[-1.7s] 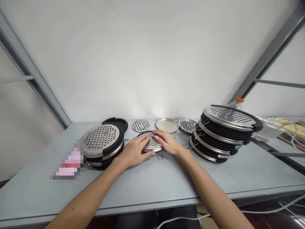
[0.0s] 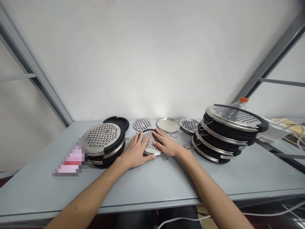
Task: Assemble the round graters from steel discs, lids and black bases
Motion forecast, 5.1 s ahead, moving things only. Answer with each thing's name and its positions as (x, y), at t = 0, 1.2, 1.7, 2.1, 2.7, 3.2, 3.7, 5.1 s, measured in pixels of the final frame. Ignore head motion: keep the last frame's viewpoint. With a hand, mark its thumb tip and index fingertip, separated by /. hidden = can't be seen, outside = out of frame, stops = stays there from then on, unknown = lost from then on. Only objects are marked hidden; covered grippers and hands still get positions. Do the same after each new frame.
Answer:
round steel grater with black base: (152, 142) (152, 142) (153, 134) (155, 135) (159, 131) (160, 135) (149, 129) (102, 132)
left hand: (155, 157)/(149, 137) (155, 156)/(149, 137) (151, 138)/(152, 136) (151, 136)/(153, 143) (156, 143)/(156, 132) (158, 148)/(156, 132) (140, 149)/(143, 127) (94, 152)/(105, 137)
right hand: (153, 143)/(151, 132) (156, 137)/(153, 130) (167, 124)/(160, 122) (164, 126)/(160, 123) (170, 121)/(162, 123) (167, 123)/(160, 125) (167, 124)/(163, 125) (160, 129)/(156, 131)

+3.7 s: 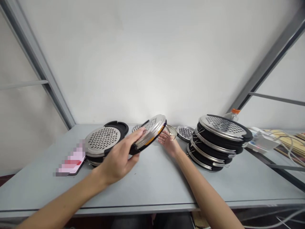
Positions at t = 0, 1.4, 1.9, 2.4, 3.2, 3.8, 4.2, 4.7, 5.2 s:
round steel grater with black base: (148, 134) (103, 135) stops
left hand: (137, 152)/(141, 132) (95, 154)/(106, 140) (99, 156)/(109, 140) (113, 164)/(124, 151) (146, 153)/(146, 146) stops
right hand: (164, 130)/(161, 131) (158, 135)/(154, 137) (156, 136)/(152, 138) (156, 136)/(153, 137) (152, 146)/(149, 141) (150, 151)/(149, 142) stops

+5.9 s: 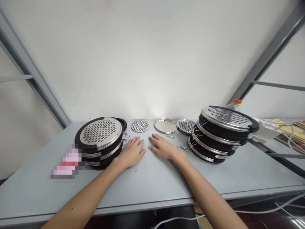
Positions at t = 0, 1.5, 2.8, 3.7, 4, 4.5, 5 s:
shallow silver metal lid: (165, 125) (165, 127) (150, 131) (150, 142) (150, 143) stops
left hand: (145, 150)/(144, 141) (145, 150)/(144, 142) (147, 145)/(138, 125) (150, 153)/(151, 151) (150, 154)/(151, 151) (149, 156)/(149, 155) (151, 156)/(151, 146)
right hand: (150, 148)/(149, 137) (165, 134)/(162, 132) (159, 130)/(157, 129) (157, 131)/(155, 134) (158, 131)/(156, 133) (157, 132)/(158, 129) (154, 136)/(154, 132)

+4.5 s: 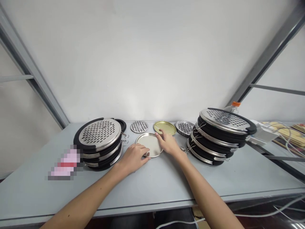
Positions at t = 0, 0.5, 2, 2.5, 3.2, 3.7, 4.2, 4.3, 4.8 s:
left hand: (148, 157)/(148, 156) (150, 157)/(150, 147) (144, 138)/(142, 136) (145, 136)/(141, 134) (144, 136)/(137, 129) (143, 135)/(136, 128) (143, 136)/(136, 129) (143, 136)/(136, 129) (144, 136)/(137, 126)
right hand: (156, 133)/(158, 130) (153, 137)/(153, 134) (151, 141)/(151, 138) (151, 141)/(151, 138) stops

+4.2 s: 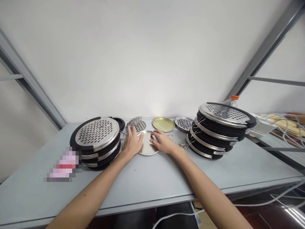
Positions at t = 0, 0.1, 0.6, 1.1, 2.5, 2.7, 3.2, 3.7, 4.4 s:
shallow silver metal lid: (148, 143) (148, 143) (148, 143) (148, 143) (149, 143) (148, 143) (154, 145) (155, 147) (155, 142)
perforated steel disc: (136, 123) (136, 124) (136, 124) (137, 125) (155, 122) (155, 123) (155, 126) (153, 134) (155, 139)
left hand: (142, 133)/(135, 126) (142, 133)/(135, 126) (143, 133)/(136, 124) (144, 133)/(136, 123) (147, 144)/(149, 134) (146, 146)/(140, 131) (149, 153)/(144, 134) stops
right hand: (151, 140)/(151, 136) (151, 140)/(151, 136) (151, 140)/(151, 137) (151, 141)/(151, 137) (165, 123)/(165, 121) (165, 123)/(165, 121) (164, 124)/(165, 123) (162, 128)/(160, 127) (163, 129)/(160, 129)

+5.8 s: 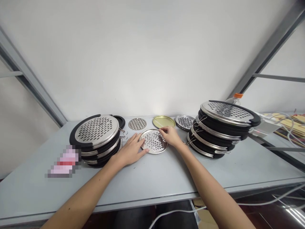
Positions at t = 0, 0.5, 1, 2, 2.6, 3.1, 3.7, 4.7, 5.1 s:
perforated steel disc: (154, 141) (155, 142) (154, 143) (154, 146) stops
left hand: (148, 150)/(147, 140) (149, 151)/(147, 141) (149, 152)/(148, 138) (152, 160)/(150, 135) (156, 162)/(151, 133) (156, 161)/(150, 133) (155, 163)/(150, 135) stops
right hand: (159, 130)/(158, 133) (156, 132)/(155, 133) (156, 132)/(154, 134) (157, 130)/(156, 134) (155, 131)/(155, 136) (155, 132)/(154, 136) (154, 133)/(154, 138) stops

